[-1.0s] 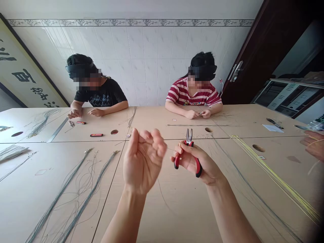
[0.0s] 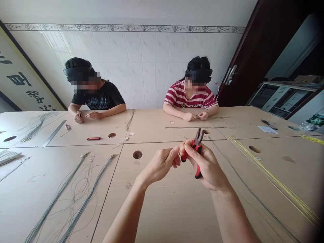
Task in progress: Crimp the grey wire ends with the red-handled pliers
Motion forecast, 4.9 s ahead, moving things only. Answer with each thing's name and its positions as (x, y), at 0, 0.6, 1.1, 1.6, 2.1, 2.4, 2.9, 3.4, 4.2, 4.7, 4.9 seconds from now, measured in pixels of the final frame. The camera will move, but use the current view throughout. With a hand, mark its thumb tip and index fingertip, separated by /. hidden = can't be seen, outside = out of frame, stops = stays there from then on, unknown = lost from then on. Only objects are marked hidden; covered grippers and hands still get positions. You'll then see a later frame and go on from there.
red-handled pliers: (195, 148) (196, 148) (189, 152) (188, 155) (188, 154) (187, 154) (191, 152) (186, 154) (179, 157) stops
thin grey wire: (179, 153) (170, 186) (167, 147) (171, 147) (172, 149) (172, 151) (172, 150) (168, 145) (167, 143) stops
left hand: (177, 147)/(180, 166) (186, 167)/(179, 199) (140, 131)/(146, 130) (168, 140)/(177, 143) (169, 149)/(170, 155) (169, 150)/(168, 157) (168, 148)/(167, 155) (166, 144)/(165, 152) stops
right hand: (186, 145)/(186, 154) (186, 144)/(188, 153) (178, 148)/(177, 153) (176, 151)/(176, 154) (176, 151)/(177, 156) (175, 151)/(177, 158) (178, 150)/(176, 153) (176, 153)/(180, 159) (170, 157)/(183, 168) stops

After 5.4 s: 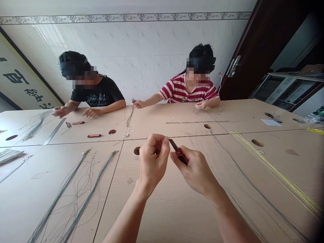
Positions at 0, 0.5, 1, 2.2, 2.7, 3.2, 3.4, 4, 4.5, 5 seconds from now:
red-handled pliers: (180, 153) (180, 154) (181, 152) (182, 152) (184, 151) (184, 151) (185, 151) (186, 150) (182, 154) (182, 165)
thin grey wire: (169, 139) (168, 139) (169, 138) (168, 140) (169, 141) (170, 141) (169, 142) (169, 142) (163, 141) (161, 159)
left hand: (165, 139)/(165, 147) (164, 139)/(165, 147) (166, 141)/(168, 142) (165, 141)/(164, 150) (167, 142)/(165, 150) (166, 144)/(165, 151) (165, 145)/(165, 151) (166, 147)/(167, 153) (144, 131)/(145, 141) (155, 135)/(153, 142)
right hand: (171, 152)/(185, 164) (172, 152)/(186, 164) (173, 152)/(187, 163) (181, 152)/(190, 161) (184, 152)/(190, 160) (185, 152)/(191, 160) (186, 153)/(191, 160) (186, 152)/(192, 159) (183, 155)/(187, 162) (187, 163)/(191, 171)

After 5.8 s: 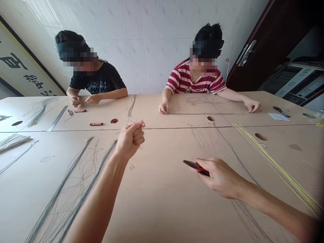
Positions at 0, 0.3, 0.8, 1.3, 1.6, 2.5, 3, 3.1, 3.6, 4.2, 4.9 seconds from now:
red-handled pliers: (198, 168) (192, 153) (177, 154) (178, 155) (183, 152) (187, 148) (186, 147) (185, 147) (187, 145) (187, 153) (186, 155)
thin grey wire: (144, 143) (153, 148) (163, 151) (165, 154) (166, 147) (172, 145) (171, 147) (170, 147) (167, 148) (170, 159) (170, 160)
left hand: (152, 125)/(148, 130) (145, 125)/(146, 127) (150, 124)/(150, 128) (153, 122)/(154, 130) (149, 122)/(152, 131) (172, 147)/(172, 148) (170, 147)/(168, 152) (170, 148)/(168, 153) (165, 150)/(163, 153) (166, 159)/(166, 163) (167, 160)/(166, 164)
right hand: (193, 168)/(206, 173) (181, 155)/(191, 162) (164, 154)/(168, 161) (164, 157)/(171, 163) (169, 152)/(176, 160) (173, 148)/(177, 153) (173, 147)/(176, 153) (173, 146)/(176, 153) (183, 144)/(184, 148) (189, 145)/(186, 149) (189, 144)/(188, 153)

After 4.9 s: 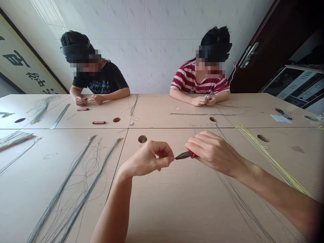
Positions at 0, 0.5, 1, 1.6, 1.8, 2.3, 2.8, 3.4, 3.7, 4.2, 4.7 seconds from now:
red-handled pliers: (190, 155) (193, 154) (195, 155) (200, 159) (200, 161) (202, 162) (202, 163) (204, 148) (187, 155) (184, 160) (191, 157)
thin grey wire: (175, 159) (171, 150) (165, 149) (183, 162) (182, 162) (182, 163) (182, 164) (159, 154) (166, 160) (170, 159) (172, 154)
left hand: (172, 159)/(171, 163) (167, 138)/(171, 142) (149, 126)/(159, 124) (179, 162)/(161, 169) (177, 164)/(159, 169) (175, 165)/(159, 169) (175, 166)/(159, 170) (155, 153)/(145, 164) (162, 150)/(162, 161) (167, 151)/(166, 164) (167, 157)/(169, 152)
right hand: (194, 144)/(193, 153) (199, 144)/(196, 152) (201, 145)/(199, 153) (208, 148)/(205, 157) (209, 150)/(205, 158) (211, 152)/(206, 160) (211, 153)/(206, 161) (197, 149)/(196, 151) (175, 154)/(170, 153) (172, 158)/(172, 165) (178, 156)/(181, 164)

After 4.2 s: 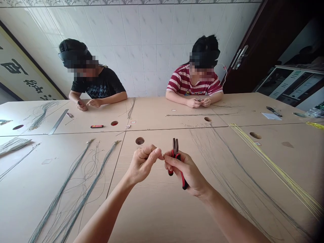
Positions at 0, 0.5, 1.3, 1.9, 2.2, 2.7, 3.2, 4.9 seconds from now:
red-handled pliers: (177, 157) (183, 155) (183, 154) (183, 154) (182, 157) (184, 157) (183, 158) (203, 144)
thin grey wire: (164, 157) (166, 152) (170, 155) (168, 156) (168, 156) (169, 156) (169, 156) (166, 205)
left hand: (160, 149)/(160, 162) (161, 155)/(164, 151) (161, 157)/(164, 152) (164, 158)/(164, 161) (165, 156)/(164, 161) (165, 157)/(166, 160) (165, 157)/(164, 162) (117, 161)/(117, 155)
right hand: (166, 156)/(166, 162) (171, 154)/(174, 161) (172, 155)/(180, 162) (172, 152)/(175, 160) (171, 158)/(172, 161) (172, 157)/(177, 164) (172, 158)/(180, 166) (193, 147)/(197, 151)

